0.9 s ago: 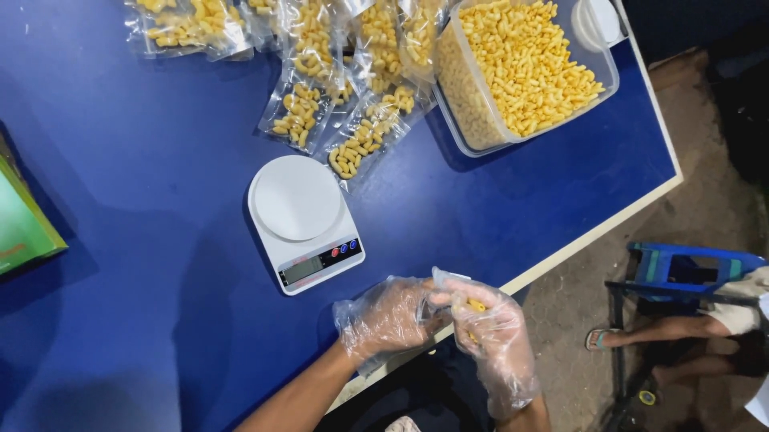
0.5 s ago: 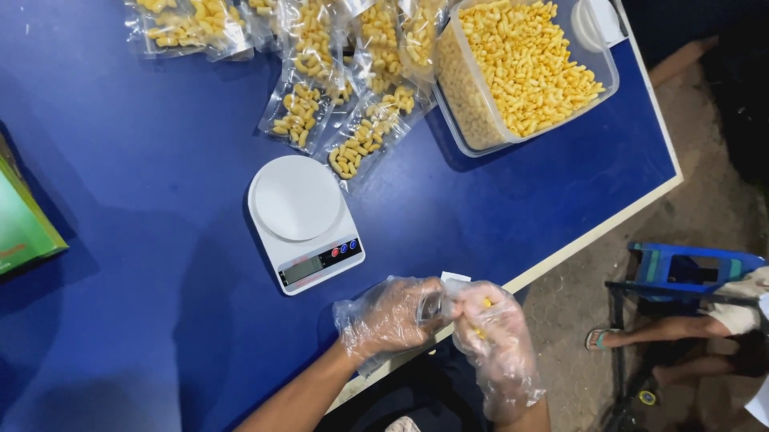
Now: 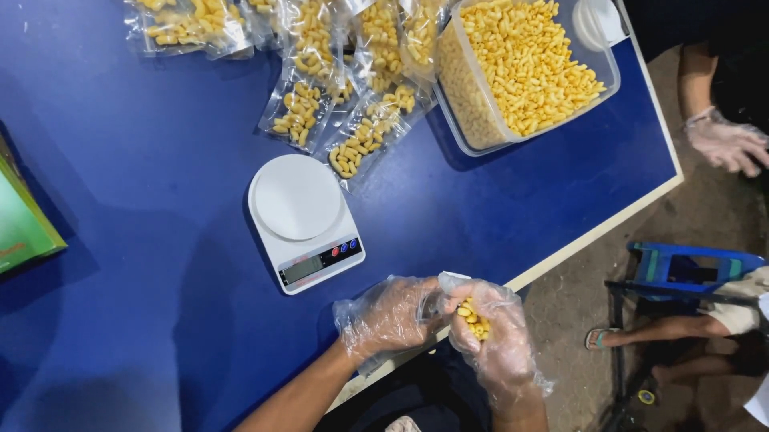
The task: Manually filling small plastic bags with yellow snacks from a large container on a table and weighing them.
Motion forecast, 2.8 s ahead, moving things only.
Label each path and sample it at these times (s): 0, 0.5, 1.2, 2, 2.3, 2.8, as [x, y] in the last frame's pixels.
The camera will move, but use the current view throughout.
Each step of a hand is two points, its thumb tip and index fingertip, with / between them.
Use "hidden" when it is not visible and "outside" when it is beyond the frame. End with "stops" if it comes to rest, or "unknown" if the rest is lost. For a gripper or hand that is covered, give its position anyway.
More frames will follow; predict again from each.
right hand: [475, 299]/[450, 302] [461, 305]/[443, 304] [456, 303]/[443, 299] [465, 308]/[446, 299] [483, 309]/[456, 303] [469, 305]/[453, 310]

